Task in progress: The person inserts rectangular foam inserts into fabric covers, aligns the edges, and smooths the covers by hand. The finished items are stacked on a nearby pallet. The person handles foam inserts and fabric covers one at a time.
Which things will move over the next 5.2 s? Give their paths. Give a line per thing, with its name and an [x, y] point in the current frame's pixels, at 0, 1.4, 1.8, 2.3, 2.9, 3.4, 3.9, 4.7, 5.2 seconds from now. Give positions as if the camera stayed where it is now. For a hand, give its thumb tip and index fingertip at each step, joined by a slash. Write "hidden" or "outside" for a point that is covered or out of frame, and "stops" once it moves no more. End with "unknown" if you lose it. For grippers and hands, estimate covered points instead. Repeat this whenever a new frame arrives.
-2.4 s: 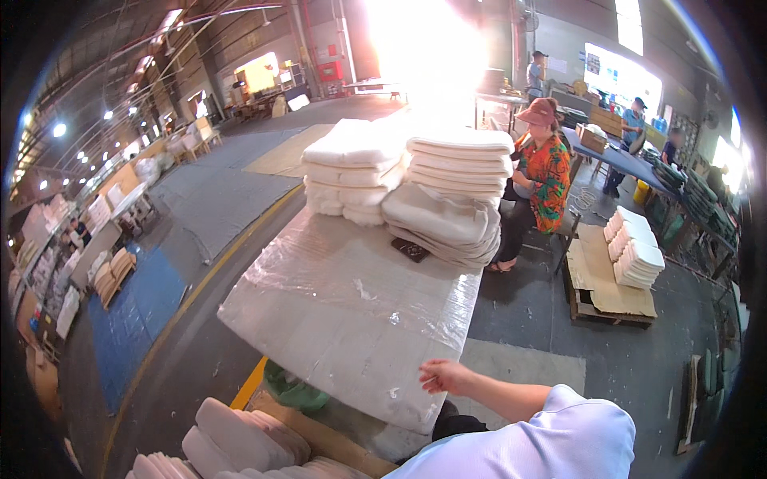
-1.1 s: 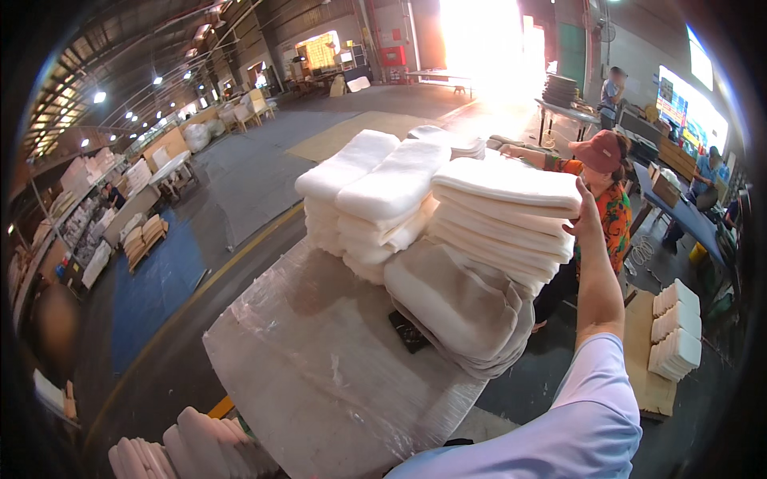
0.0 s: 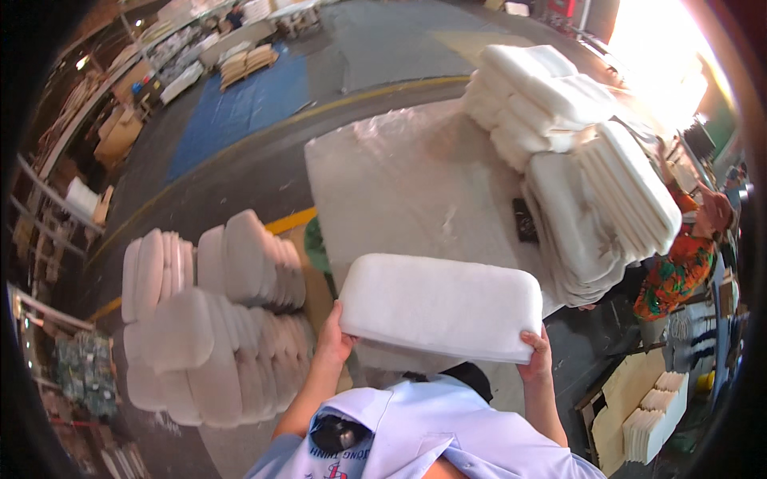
white foam insert: [440, 307] [415, 315] [411, 321] [416, 329] [419, 332] [416, 336] [296, 358] stops
grey fabric cover: [570, 218] [570, 218] [570, 218] [570, 218] [577, 212] [582, 199] [450, 274] [429, 262] [432, 272]
left hand: [335, 300]/[351, 300] [294, 297]/[321, 297] [288, 303]/[307, 303] [393, 349]/[392, 315] [397, 338]/[391, 322] [393, 360]/[396, 326] [364, 275]/[364, 260] [384, 289]/[379, 275] [380, 317]/[405, 293]
right hand: [525, 336]/[526, 312] [513, 296]/[500, 299] [509, 305]/[487, 311] [519, 278]/[527, 268] [561, 243]/[573, 223] [604, 188]/[599, 179] [548, 230]/[534, 213] [486, 230]/[485, 232] [505, 249]/[494, 248]

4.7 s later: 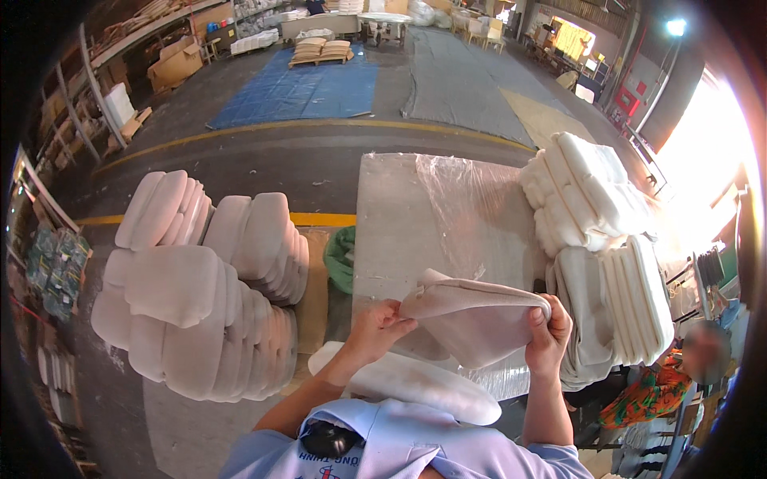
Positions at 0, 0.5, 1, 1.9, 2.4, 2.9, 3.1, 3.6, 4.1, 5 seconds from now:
white foam insert: [407, 383] [407, 383] [407, 383] [407, 383] [407, 383] [407, 383] [407, 383] [407, 383] [440, 394] [485, 406]
grey fabric cover: [475, 317] [482, 329] [467, 347] [444, 400] [437, 367] [415, 363] [414, 363] [385, 356] [359, 361] [394, 363]
left hand: [413, 325]/[411, 310] [415, 353]/[439, 337] [424, 343]/[457, 334] [415, 357]/[436, 362] [393, 338]/[402, 344] [367, 338]/[379, 337] [376, 362]/[394, 356] [337, 356]/[349, 352] [323, 361]/[325, 358] [333, 371]/[333, 351]
right hand: [534, 306]/[527, 306] [541, 326]/[530, 322] [521, 336]/[518, 324] [455, 309]/[446, 310] [399, 326]/[400, 343] [384, 345]/[384, 350] [381, 339]/[382, 349] [351, 344]/[354, 342] [325, 346]/[326, 343] [478, 408]/[465, 357]

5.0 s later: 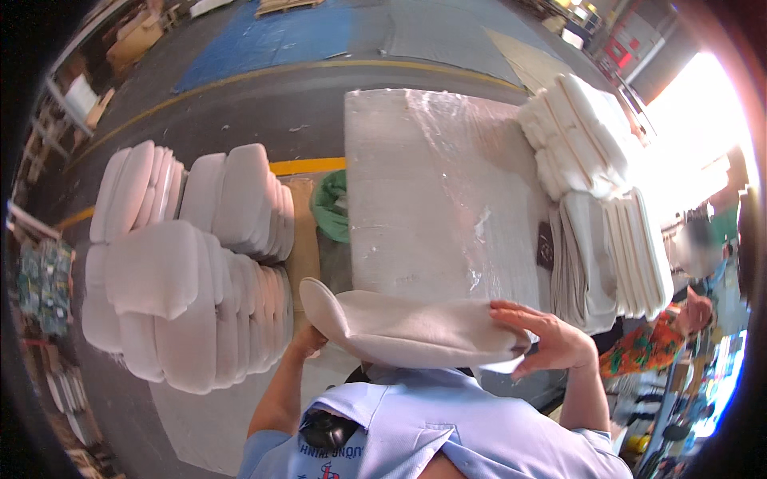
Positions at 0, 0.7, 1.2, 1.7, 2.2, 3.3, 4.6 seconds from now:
white foam insert: [503, 363] [494, 345] [503, 342] hidden hidden [489, 351] [493, 361]
grey fabric cover: [417, 329] [422, 306] [432, 304] [430, 311] [400, 333] [420, 334] [426, 353]
left hand: [340, 333]/[338, 310] [345, 320]/[342, 300] [350, 311]/[350, 299] [348, 320]/[351, 317] [324, 316]/[326, 314] [502, 339]/[507, 339] [451, 343]/[448, 343]
right hand: [511, 375]/[495, 319] [512, 307]/[515, 301] [524, 298]/[527, 292] [526, 315]/[530, 302] [493, 360]/[495, 348] [463, 365]/[438, 345] [451, 384]/[454, 374]

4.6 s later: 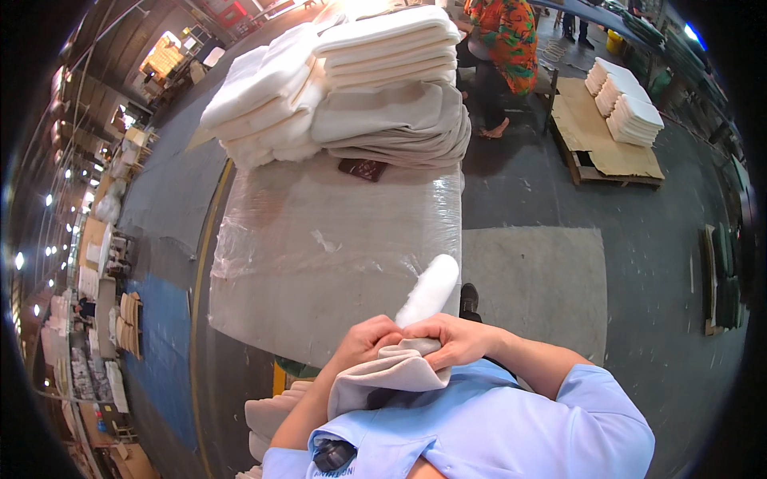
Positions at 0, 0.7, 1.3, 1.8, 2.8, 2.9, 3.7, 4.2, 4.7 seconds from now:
white foam insert: [429, 291] [429, 291] [429, 291] [429, 291] [429, 291] [429, 291] [429, 291] [429, 291] [446, 262]
grey fabric cover: [386, 375] [372, 372] [375, 367] [370, 357] [377, 358] [377, 358] [381, 354] [387, 349] [394, 320]
left hand: [397, 336]/[401, 334] [365, 323]/[358, 325] [380, 334]/[379, 342] [380, 305]/[379, 302] [424, 317]/[429, 317] [422, 317]/[429, 315] [435, 313]/[419, 316] [432, 316]/[418, 308] [443, 283]/[448, 274]
right hand: [413, 370]/[411, 358] [417, 346]/[408, 335] [421, 322]/[414, 318] [424, 315]/[421, 311] [439, 334]/[435, 329] [442, 329]/[439, 324] [440, 316]/[433, 324] [437, 317]/[439, 324] [449, 282]/[445, 283]

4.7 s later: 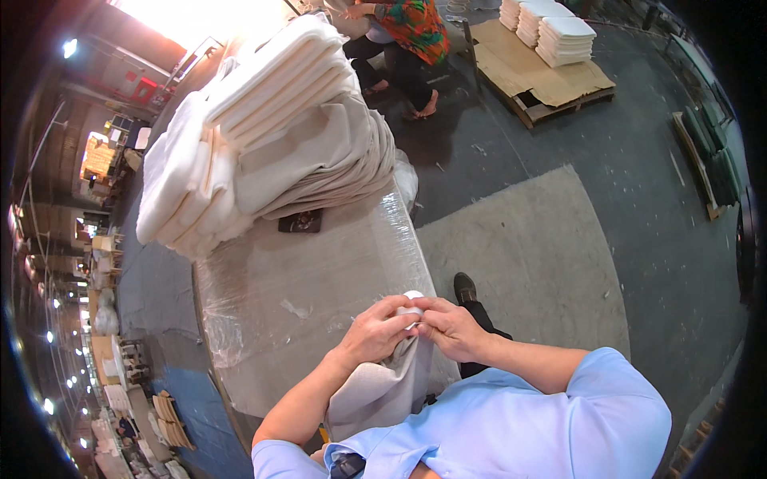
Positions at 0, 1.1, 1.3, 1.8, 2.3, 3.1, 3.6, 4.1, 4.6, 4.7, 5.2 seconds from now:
white foam insert: [411, 304] hidden hidden hidden hidden hidden [451, 310] [447, 303] [378, 364] [362, 376] [286, 429]
grey fabric cover: [378, 386] [380, 355] [385, 358] [420, 372] [419, 370] [448, 373] [441, 374] [442, 376] [405, 413] [408, 404] [321, 397]
left hand: [414, 331]/[415, 320] [414, 289]/[416, 301] [418, 295]/[418, 305] [454, 316]/[457, 314] [455, 310]/[443, 321] [465, 305]/[468, 304] [409, 348]/[415, 355] [406, 382]/[405, 388] [391, 434]/[394, 436] [406, 432]/[408, 433] [372, 411]/[359, 396]
right hand: [418, 329]/[416, 328] [419, 295]/[412, 303] [420, 301]/[415, 310] [457, 320]/[456, 335] [464, 303]/[454, 312] [466, 290]/[464, 297] [466, 281]/[460, 296] [463, 275]/[456, 290] [425, 384]/[385, 383] [430, 408]/[392, 415] [347, 390]/[325, 373]

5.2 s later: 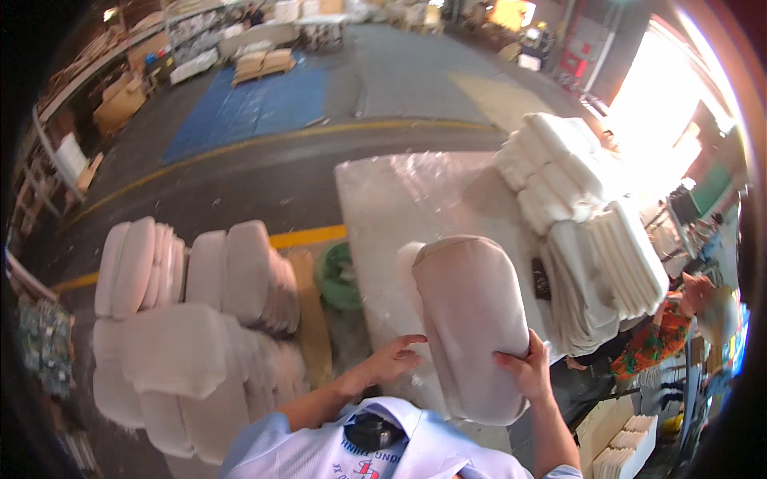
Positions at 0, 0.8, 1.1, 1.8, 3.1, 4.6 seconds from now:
white foam insert: [410, 269] [500, 380] [490, 390] [490, 391] hidden [490, 406]
grey fabric cover: [472, 326] [439, 390] [430, 399] [444, 410] [442, 400] [449, 421]
left hand: [421, 359]/[424, 341] [438, 371]/[428, 376] [448, 375]/[433, 378] [469, 395]/[468, 392] [468, 385]/[456, 382] [479, 398]/[466, 398]
right hand: [497, 358]/[506, 335] [437, 431]/[430, 416] [511, 410]/[504, 410] [495, 410]/[490, 410] [498, 376]/[495, 374] [496, 423]/[480, 404]

